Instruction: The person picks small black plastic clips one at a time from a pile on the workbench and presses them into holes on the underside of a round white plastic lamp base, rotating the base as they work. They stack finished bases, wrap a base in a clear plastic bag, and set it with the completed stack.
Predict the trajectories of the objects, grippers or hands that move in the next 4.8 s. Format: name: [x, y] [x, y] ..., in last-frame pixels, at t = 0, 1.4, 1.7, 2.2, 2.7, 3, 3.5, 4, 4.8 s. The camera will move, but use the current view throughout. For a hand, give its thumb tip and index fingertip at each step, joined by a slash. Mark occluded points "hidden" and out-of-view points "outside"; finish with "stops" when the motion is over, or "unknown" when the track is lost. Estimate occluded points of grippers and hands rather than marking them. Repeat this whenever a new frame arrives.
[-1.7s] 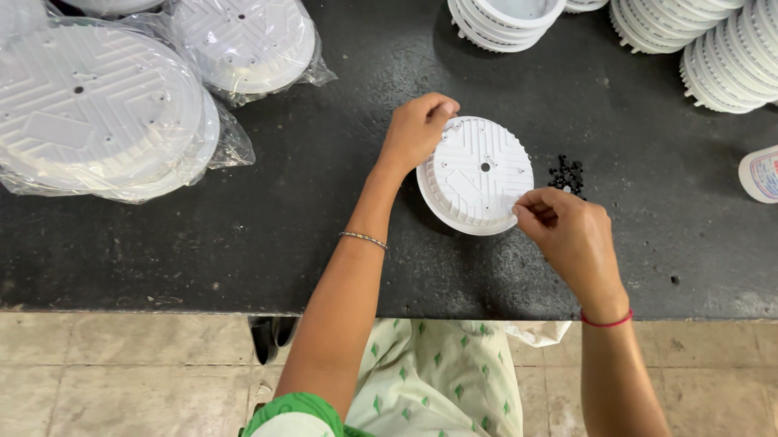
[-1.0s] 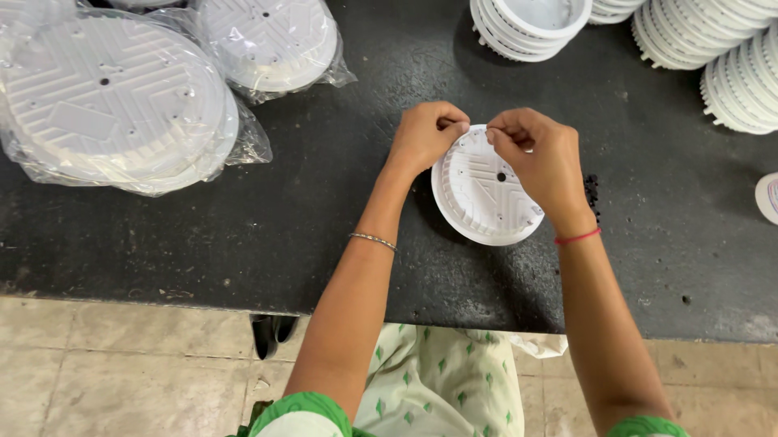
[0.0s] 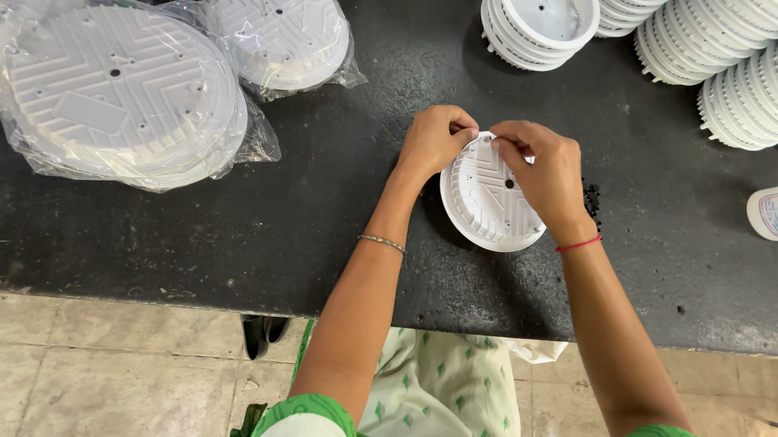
round white plastic lamp base: [500, 189] [500, 190] [500, 189] [500, 190] [498, 189] [497, 189] [498, 187] [490, 189] [432, 146]
left hand: [474, 132]/[473, 130] [474, 132]/[472, 129] [473, 133]/[471, 129] [474, 133]/[473, 128] [473, 132]/[472, 129] [472, 131]/[471, 128] [473, 133]/[471, 128] [467, 132]/[466, 128] [396, 99]/[401, 109]
right hand: [496, 143]/[496, 129] [490, 138]/[492, 132] [479, 149]/[480, 139] [481, 150]/[479, 137] [485, 152]/[479, 139] [483, 157]/[477, 143] [475, 147]/[480, 138] [497, 139]/[502, 132] [618, 252]/[612, 251]

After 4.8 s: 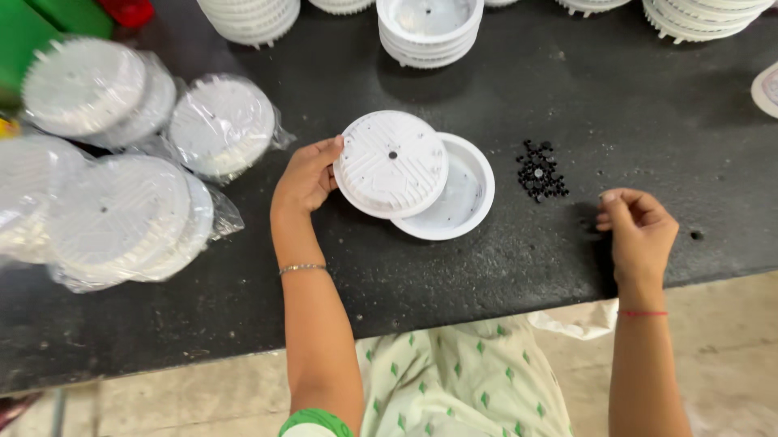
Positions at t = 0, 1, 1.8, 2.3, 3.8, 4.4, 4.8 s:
round white plastic lamp base: [391, 163] outside outside outside [429, 52] hidden hidden
round white plastic lamp base: [445, 188] [445, 188] [445, 188] [445, 188] [445, 188] [441, 188] [436, 172]
left hand: [339, 138]/[352, 143] [430, 26]/[443, 12] [448, 42]/[452, 22] [433, 37]/[445, 25] [378, 148]/[391, 135] [389, 203]/[404, 183] [405, 137]/[410, 137]
right hand: [611, 195]/[607, 196] [579, 201]/[579, 200] [578, 201]/[578, 200] [577, 201]/[577, 200] [594, 202]/[597, 202] stops

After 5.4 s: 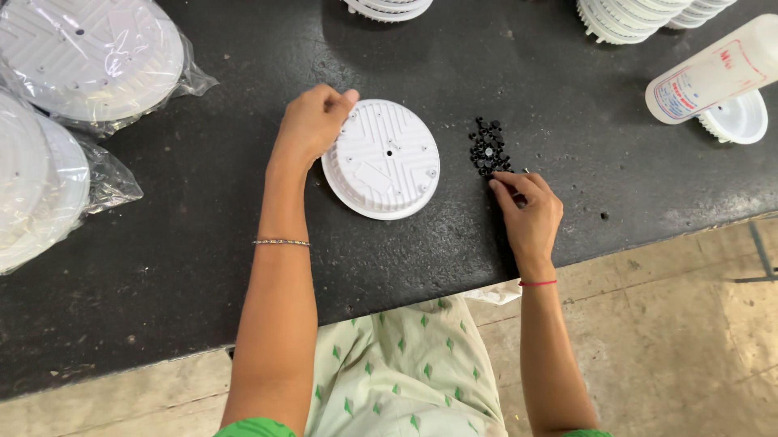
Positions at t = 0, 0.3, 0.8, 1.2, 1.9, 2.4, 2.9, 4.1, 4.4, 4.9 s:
round white plastic lamp base: [383, 158] [398, 169] [407, 166] [407, 166] [409, 164] [408, 164] [407, 166] [385, 171] [384, 172] [393, 169]
small metal screw: [526, 171] [526, 171] [526, 171] [526, 171] [526, 171] [526, 171] hidden hidden [521, 165] [495, 170]
left hand: [353, 100]/[342, 112] [381, 113]/[352, 128] [385, 120]/[365, 124] [387, 120]/[365, 122] [389, 121]/[365, 121] [387, 120]/[366, 122] [384, 121]/[364, 122] [359, 124]/[349, 128] [359, 125]/[348, 128] [366, 123]/[355, 127]
right hand: [495, 182]/[499, 173] [495, 173]/[499, 168] [416, 162]/[413, 152] [417, 167]/[413, 157] [416, 169]/[412, 159] [425, 152]/[422, 137] [413, 166]/[404, 90] [459, 162]/[474, 132] [526, 170]/[530, 162] [533, 159]/[538, 155]

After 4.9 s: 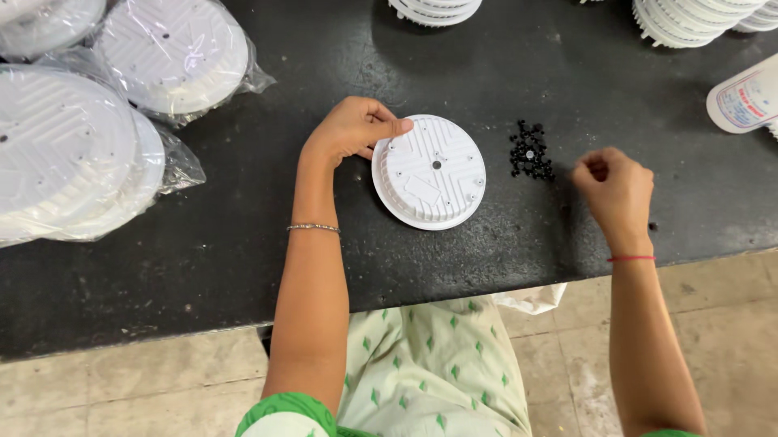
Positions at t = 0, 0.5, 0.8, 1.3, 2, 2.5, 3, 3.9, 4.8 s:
small metal screw: [537, 174] [503, 178] [481, 180] [476, 183] [480, 183] [477, 183] [475, 196] [473, 198] hidden
right hand: [576, 165]/[581, 162] [506, 181]/[502, 173] [492, 183]/[493, 174] [487, 183]/[490, 175] [490, 187]/[492, 171] [488, 183]/[491, 175] [489, 198]/[488, 192] [482, 201]/[481, 192] [406, 145]/[402, 132]

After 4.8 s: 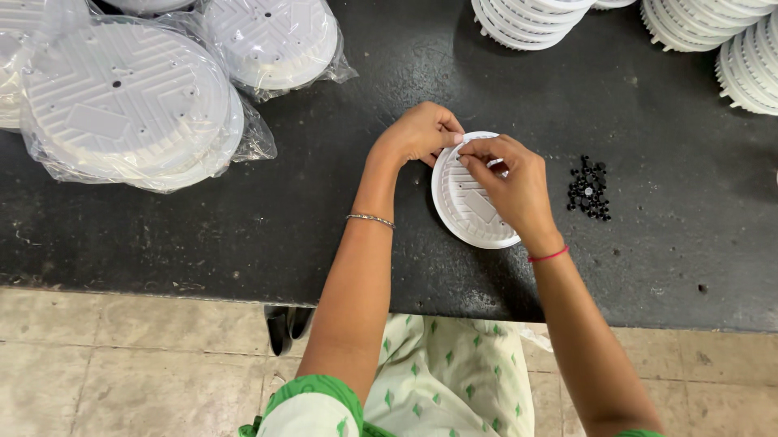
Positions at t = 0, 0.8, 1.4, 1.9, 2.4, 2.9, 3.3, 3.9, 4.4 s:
right hand: [466, 160]/[465, 147] [472, 165]/[465, 154] [463, 157]/[465, 148] [485, 140]/[486, 133] [476, 145]/[479, 136] [472, 148]/[474, 140] [477, 148]/[477, 135] [470, 149]/[475, 142] [590, 171]/[590, 172]

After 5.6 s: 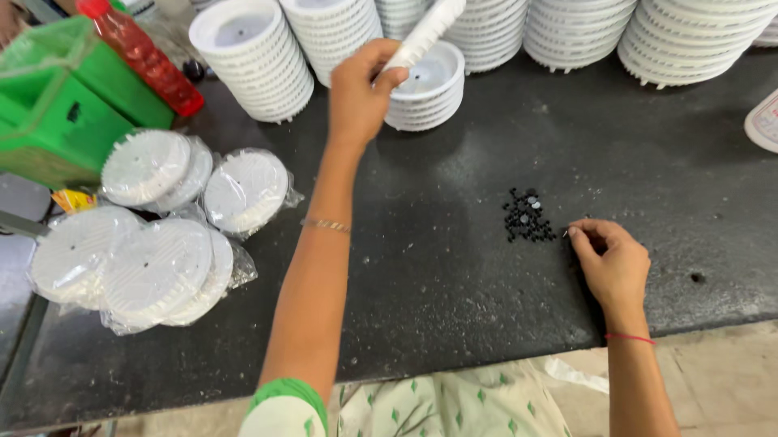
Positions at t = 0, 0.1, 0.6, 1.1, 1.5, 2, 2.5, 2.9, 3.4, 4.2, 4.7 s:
round white plastic lamp base: [423, 36] [428, 27] [427, 56] [399, 72] [387, 83] stops
white lamp bases in a clear plastic bag: [246, 191] [246, 191] [246, 191] [246, 191] [248, 187] [335, 221] [384, 265] [377, 271] [368, 288] [350, 292] [349, 288]
small metal screw: [565, 234] [566, 234] [567, 232] [570, 224] [577, 220] [565, 229] [556, 236] stops
left hand: [402, 74]/[402, 58] [409, 66]/[415, 50] [426, 82]/[432, 76] [442, 75]/[435, 50] [270, 136]/[219, 149] [367, 203]/[359, 174] [391, 255]/[356, 225] [368, 268]/[346, 231] [372, 294]/[368, 267] [352, 317]/[327, 284] [307, 302]/[302, 277]
right hand: [575, 231]/[580, 225] [573, 231]/[578, 225] [572, 230]/[576, 224] [586, 220]/[587, 217] [589, 217]/[593, 218] [579, 226]/[578, 225] [450, 247]/[439, 236] [419, 279]/[405, 244] [393, 294]/[387, 269] [400, 279]/[392, 285] [405, 298]/[396, 294]

